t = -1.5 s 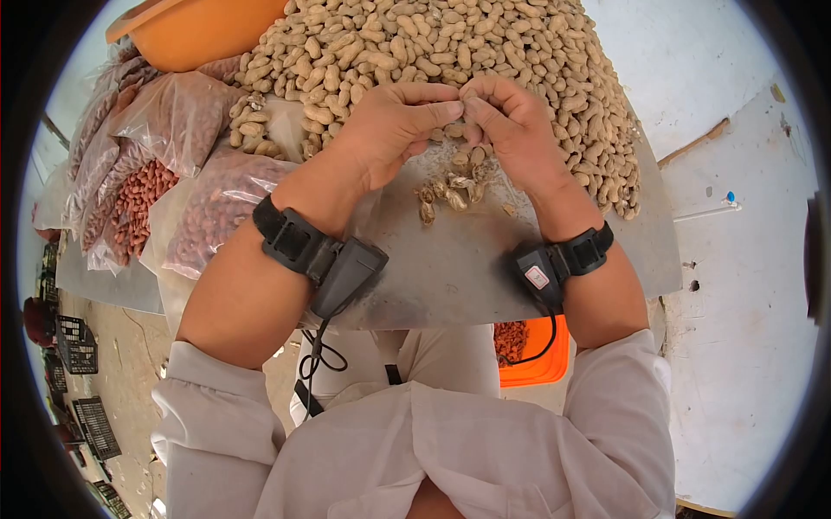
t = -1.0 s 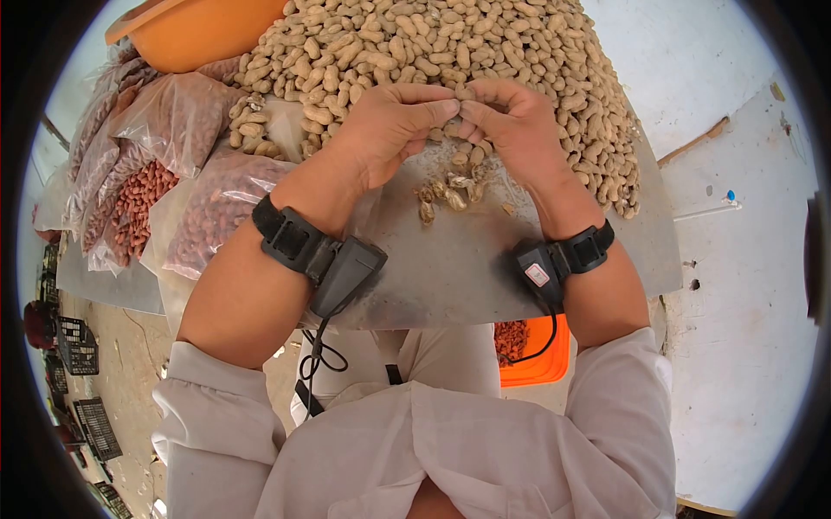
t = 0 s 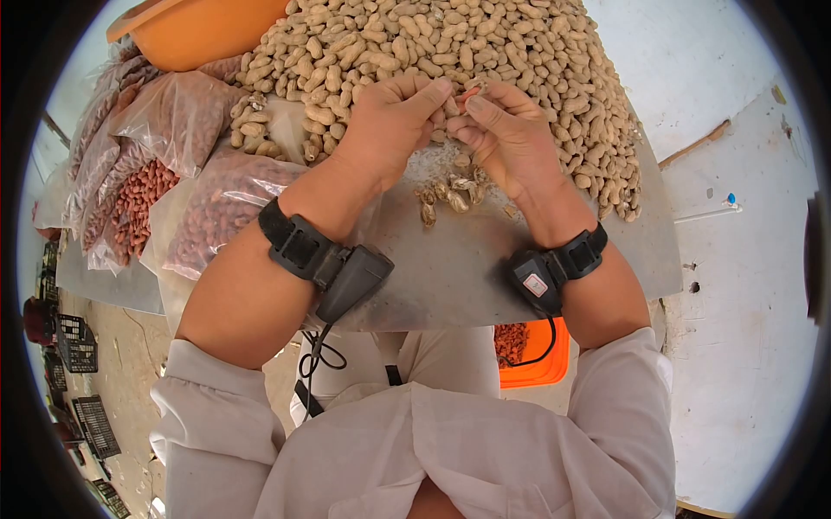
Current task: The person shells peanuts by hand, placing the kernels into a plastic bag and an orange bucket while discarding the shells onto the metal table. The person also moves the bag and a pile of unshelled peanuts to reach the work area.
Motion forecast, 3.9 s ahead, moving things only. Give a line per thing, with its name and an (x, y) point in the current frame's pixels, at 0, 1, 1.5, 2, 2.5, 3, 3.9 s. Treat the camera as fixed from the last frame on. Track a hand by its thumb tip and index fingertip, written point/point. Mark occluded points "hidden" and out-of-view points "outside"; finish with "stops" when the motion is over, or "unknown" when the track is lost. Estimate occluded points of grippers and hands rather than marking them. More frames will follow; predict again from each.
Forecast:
handful of red peanut kernels: hidden (419, 140) hidden hidden hidden hidden (431, 105)
peanut pod: (465, 97) (446, 118) (455, 145) hidden hidden hidden hidden
peanut pod: hidden hidden hidden (469, 152) (461, 103) (463, 98) (461, 112)
left hand: (444, 84)/(450, 103) (436, 108)/(438, 122) (452, 130)/(447, 138) (459, 142)/(450, 154) (446, 105)/(450, 106) (456, 97)/(455, 92) (454, 108)/(457, 107)
right hand: (477, 99)/(468, 86) (455, 125)/(448, 101) (477, 157)/(466, 147) (470, 160)/(461, 149) (480, 109)/(474, 99) (474, 109)/(471, 92) (469, 118)/(465, 118)

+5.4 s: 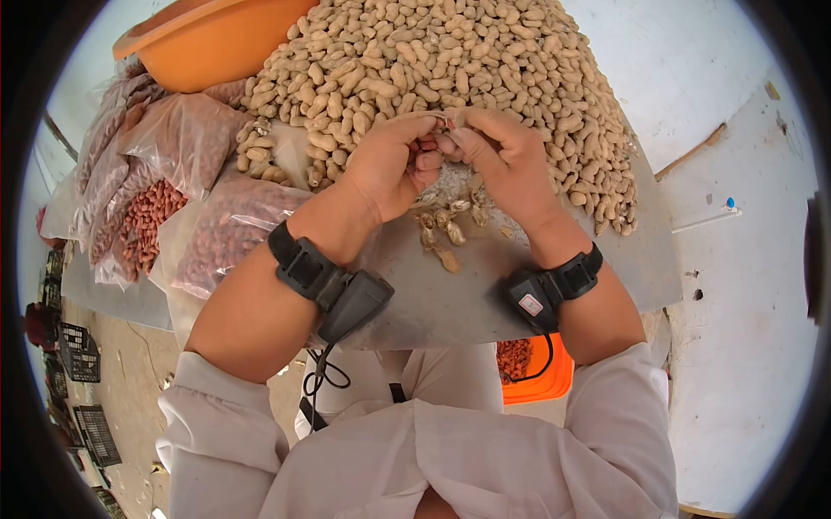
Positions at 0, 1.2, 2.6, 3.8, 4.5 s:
handful of red peanut kernels: (419, 153) (398, 143) hidden hidden (420, 159)
peanut pod: hidden (471, 182) (461, 137) (454, 123) (442, 136)
left hand: (432, 117)/(439, 129) (410, 105)/(423, 109) (457, 138)/(459, 142) (436, 117)/(450, 120) (431, 127)/(435, 140)
right hand: (459, 137)/(454, 123) (485, 180)/(470, 174) (464, 157)/(460, 133) (472, 128)/(465, 111) (456, 149)/(450, 128)

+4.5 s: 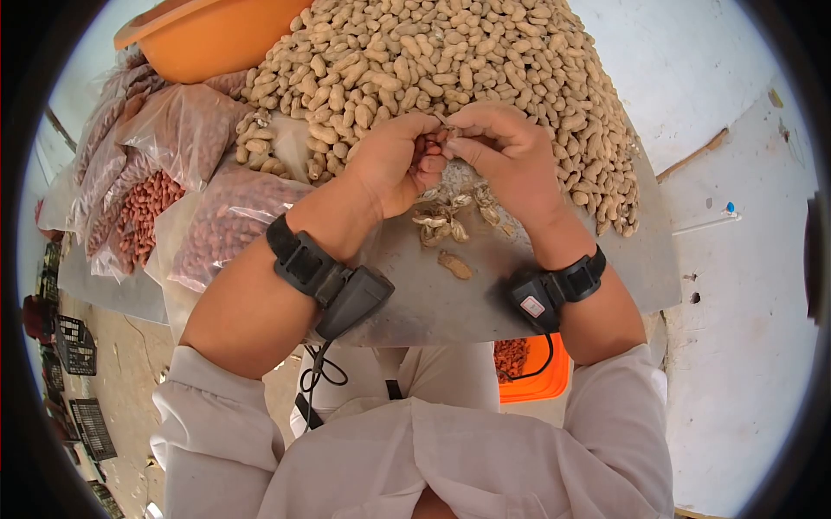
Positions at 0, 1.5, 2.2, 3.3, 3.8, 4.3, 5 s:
peanut pod: hidden (477, 162) (465, 130) (459, 126) (451, 127) (449, 137) (438, 137)
left hand: (435, 121)/(439, 134) (436, 118)/(445, 120) (460, 131)/(462, 125) (448, 121)/(450, 125) (440, 120)/(445, 131) (442, 129)/(445, 139) (439, 129)/(433, 136)
right hand: (460, 143)/(455, 122) (487, 162)/(490, 155) (470, 136)/(465, 128) (476, 127)/(464, 119) (467, 130)/(459, 118) (460, 139)/(452, 127) (465, 203)/(459, 191)

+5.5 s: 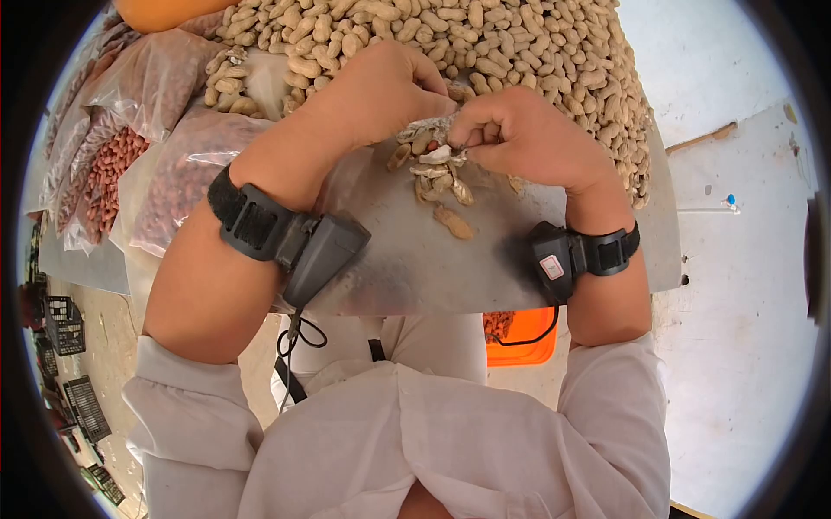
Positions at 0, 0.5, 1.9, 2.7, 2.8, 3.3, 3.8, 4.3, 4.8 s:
clear plastic bag of kernels: (192, 178) (192, 178) (192, 178) (192, 178) (192, 178) (233, 206) (223, 187) (207, 190) (241, 192)
handful of red peanut kernels: hidden hidden hidden hidden hidden (433, 221) (413, 232) (382, 230) (284, 245)
left hand: (440, 107)/(432, 104) (432, 148)/(431, 137) (453, 97)/(440, 102) (520, 126)/(497, 106) (524, 143)/(502, 124) (334, 243)/(304, 199) (330, 281)/(311, 233) (298, 220)/(297, 178) (220, 155)/(227, 121)
right hand: (478, 155)/(465, 143) (491, 149)/(490, 144) (501, 78)/(489, 75) (508, 87)/(458, 48) (504, 108)/(453, 72) (492, 180)/(425, 172) (470, 190)/(397, 186) (426, 174)/(354, 183) (271, 105)/(243, 126)

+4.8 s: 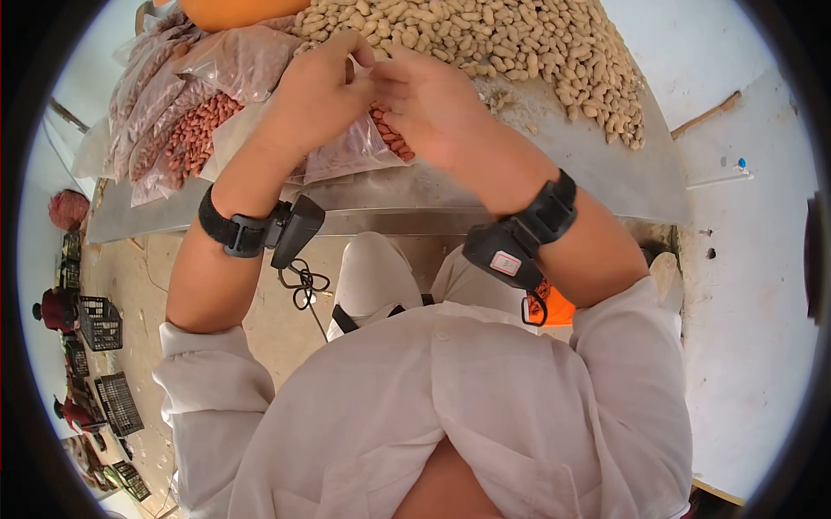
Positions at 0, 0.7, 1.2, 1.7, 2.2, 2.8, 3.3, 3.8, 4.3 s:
clear plastic bag of kernels: (327, 140) (331, 124) (314, 106) (342, 130) (301, 119) stops
small heap of empty peanut shells: (496, 101) (496, 101) (496, 101) (485, 136) (500, 129) (486, 129) (481, 136) (499, 141) (691, 210)
handful of red peanut kernels: (391, 134) (381, 116) (343, 79) hidden hidden hidden hidden hidden hidden
left hand: (354, 80)/(359, 63) (334, 60)/(333, 45) (290, 35)/(293, 23) (405, 76)/(400, 62) (492, 11)/(488, 17) (455, 17)/(455, 26) stops
right hand: (394, 53)/(370, 67) (408, 105)/(401, 79) (384, 46)/(380, 14) (469, 137)/(455, 114) (497, 100)/(495, 82) (479, 160)/(470, 104) (474, 155)/(469, 131) (490, 142)/(485, 132) (675, 194)/(680, 191)

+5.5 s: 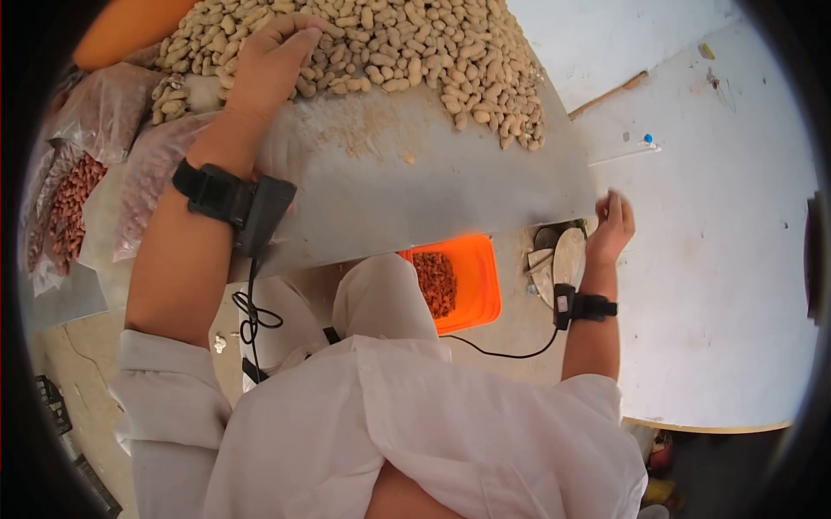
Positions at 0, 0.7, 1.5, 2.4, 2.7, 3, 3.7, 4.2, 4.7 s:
peanut pod: hidden hidden hidden (354, 58) (349, 39) (349, 41) (357, 55) (359, 50) (374, 51)
left hand: (313, 30)/(324, 24) (314, 32)/(326, 31) (322, 36)/(329, 36) (348, 56)/(350, 46) (345, 37)/(346, 33) (350, 39)/(355, 42) (354, 52)/(356, 65) (344, 41)/(351, 48) (360, 74)/(374, 57)
right hand: (614, 196)/(606, 194) (408, 73)/(401, 29) (366, 94)/(360, 86) (361, 72)/(351, 68) (363, 49)/(348, 37) (364, 51)/(347, 30) (354, 66)/(345, 52) (368, 49)/(358, 43) (372, 54)/(360, 45)

